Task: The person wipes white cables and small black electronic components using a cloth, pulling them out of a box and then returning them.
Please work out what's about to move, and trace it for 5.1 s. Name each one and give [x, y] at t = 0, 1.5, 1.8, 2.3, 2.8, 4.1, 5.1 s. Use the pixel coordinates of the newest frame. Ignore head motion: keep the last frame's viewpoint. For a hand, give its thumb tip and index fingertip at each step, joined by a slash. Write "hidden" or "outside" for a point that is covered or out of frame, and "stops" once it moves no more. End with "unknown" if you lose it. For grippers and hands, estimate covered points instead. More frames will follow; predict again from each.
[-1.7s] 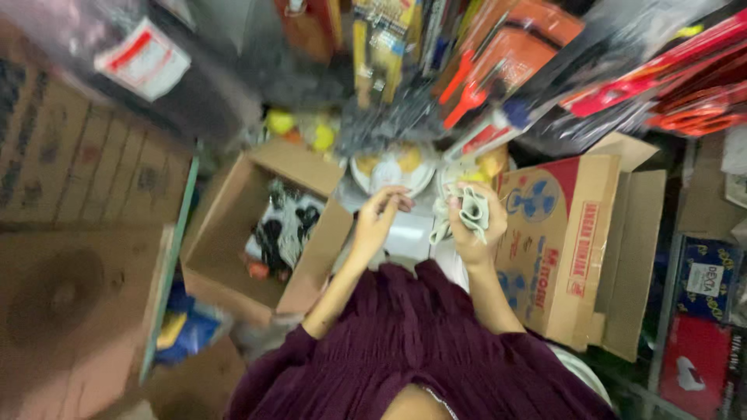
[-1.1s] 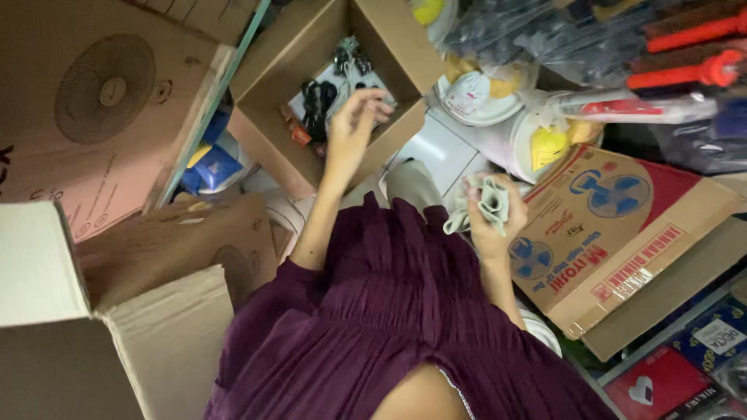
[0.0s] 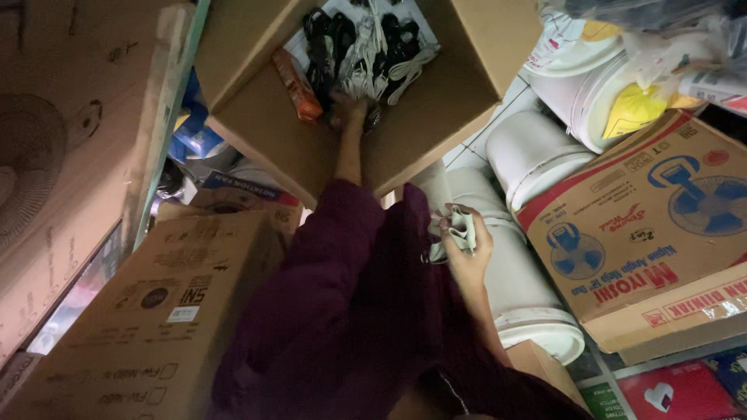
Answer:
pale green cloth: [455, 233] [513, 233] [528, 279] [717, 410] outside outside outside
coiled white power cable: hidden [426, 158] [500, 283] [624, 413] outside outside outside
left hand: [374, 91]/[341, 78] [413, 171]/[438, 181] [480, 290]/[480, 298] outside/[586, 381] outside/[711, 387] outside/[716, 403] outside
right hand: [445, 223]/[453, 209] [572, 252]/[563, 188] [537, 279]/[550, 226] outside outside outside outside

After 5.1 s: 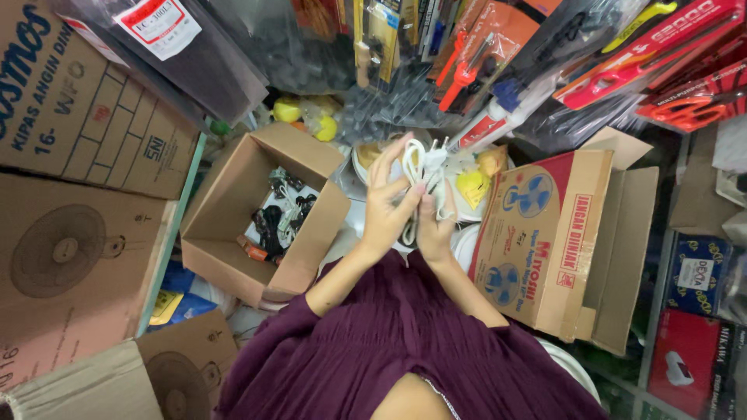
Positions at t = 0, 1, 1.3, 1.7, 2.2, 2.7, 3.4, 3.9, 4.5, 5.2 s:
pale green cloth: [430, 208] [415, 231] [416, 232] [419, 214] [447, 202] [488, 187] [437, 121] [431, 60] outside outside
coiled white power cable: [424, 173] [422, 190] [415, 187] [356, 173] [426, 197] [430, 190] [409, 64] outside outside outside
left hand: [421, 188]/[420, 181] [422, 204]/[412, 194] [413, 204]/[405, 192] [369, 179]/[360, 174] [431, 212]/[421, 206] [422, 199]/[413, 205] [398, 84]/[386, 89] outside outside [378, 10]/[385, 3]
right hand: [426, 196]/[422, 177] [399, 221]/[409, 195] [405, 215]/[407, 204] [410, 202]/[409, 189] [424, 194]/[439, 176] [520, 152]/[511, 137] [448, 108]/[446, 85] [415, 39]/[438, 28] outside outside

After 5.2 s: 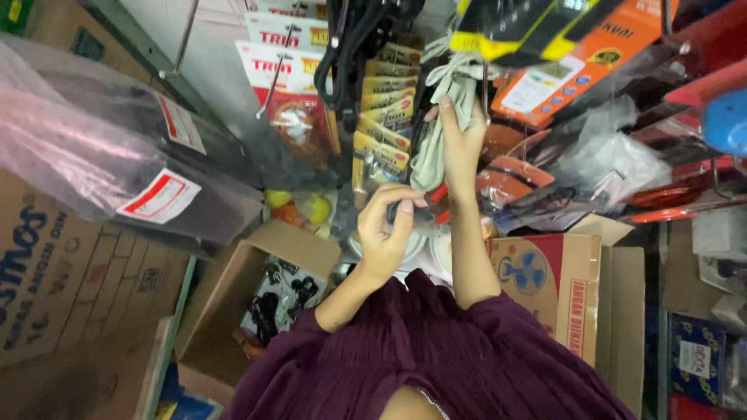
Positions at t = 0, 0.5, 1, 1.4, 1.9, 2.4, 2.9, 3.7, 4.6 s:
pale green cloth: [444, 131] [457, 257] [437, 378] [396, 407] [384, 400] [378, 396] [379, 392] [394, 393] outside
black cable in clear packet with green-white header: hidden hidden hidden [309, 317] [309, 317] [314, 314] [316, 309] [328, 334] [373, 336]
left hand: [409, 201]/[416, 195] [380, 287]/[387, 281] [344, 366]/[352, 356] [300, 342]/[299, 338] [298, 326]/[285, 310] [309, 325]/[309, 316] [305, 321]/[301, 310] [288, 345]/[298, 328] [348, 372]/[363, 360]
right hand: [444, 97]/[445, 91] [439, 246]/[448, 227] [421, 364]/[424, 346] [384, 392]/[384, 378] [375, 390]/[376, 379] [368, 385]/[370, 374] [371, 378]/[373, 367] [404, 354]/[397, 354] outside

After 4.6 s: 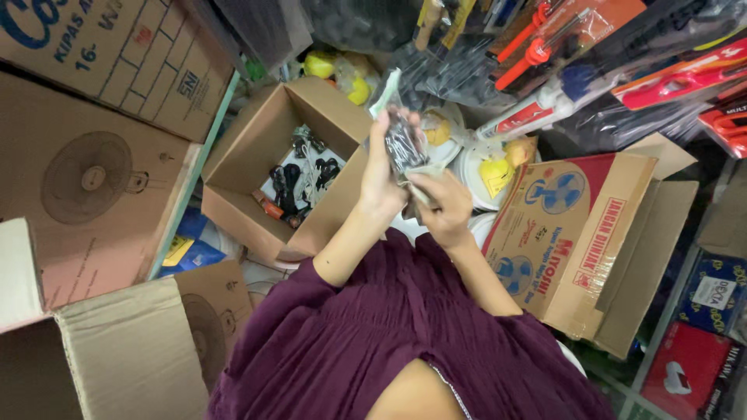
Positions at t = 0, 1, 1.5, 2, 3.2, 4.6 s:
pale green cloth: [423, 187] [432, 251] [467, 182] [424, 208] [422, 115] [482, 132]
black cable in clear packet with green-white header: [400, 138] [432, 160] [419, 171] [402, 133] [401, 159] [416, 124]
left hand: [380, 113]/[398, 110] [436, 180]/[444, 152] [444, 181]/[431, 147] [406, 135]/[410, 119] [388, 140]/[398, 117] [407, 135]/[417, 108]
right hand: [412, 191]/[421, 180] [427, 221]/[427, 225] [453, 167]/[477, 166] [428, 197]/[431, 165] [408, 190]/[419, 157] [503, 134]/[513, 105]

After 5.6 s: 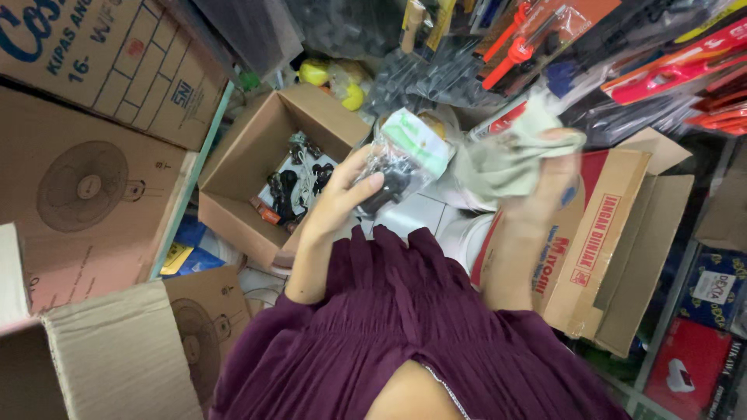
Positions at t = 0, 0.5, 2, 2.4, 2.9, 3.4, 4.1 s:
pale green cloth: [511, 157] [428, 128] [390, 198] [396, 227] [448, 167] [427, 180] [429, 160]
black cable in clear packet with green-white header: [399, 163] [442, 175] [347, 154] [369, 147] [365, 156] [377, 173] [402, 169]
left hand: [380, 180]/[394, 156] [425, 190]/[428, 170] [366, 158]/[356, 120] [391, 168]/[394, 127] [392, 172]/[376, 126] [394, 177]/[381, 146] [417, 188]/[383, 141]
right hand: [570, 145]/[554, 138] [455, 195]/[445, 157] [390, 209]/[386, 194] [401, 198]/[390, 196] [473, 178]/[450, 154] [445, 170]/[438, 165] [449, 157]/[437, 142]

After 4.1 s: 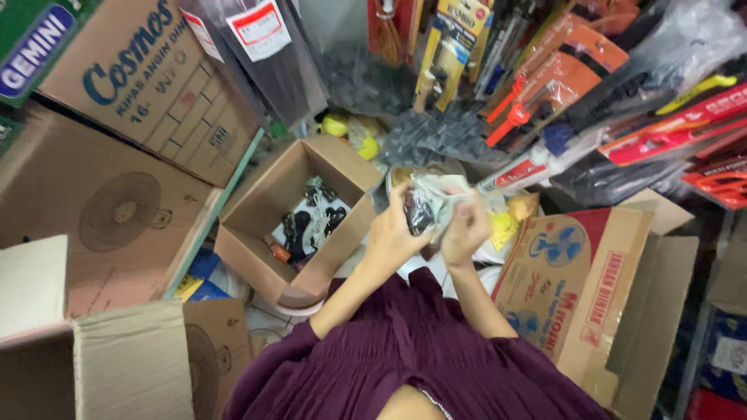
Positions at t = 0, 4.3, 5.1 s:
pale green cloth: [446, 201] outside [401, 202]
left hand: [433, 226]/[403, 182] outside [314, 182]/[321, 180]
right hand: [465, 199]/[453, 185] outside [417, 190]/[401, 183]

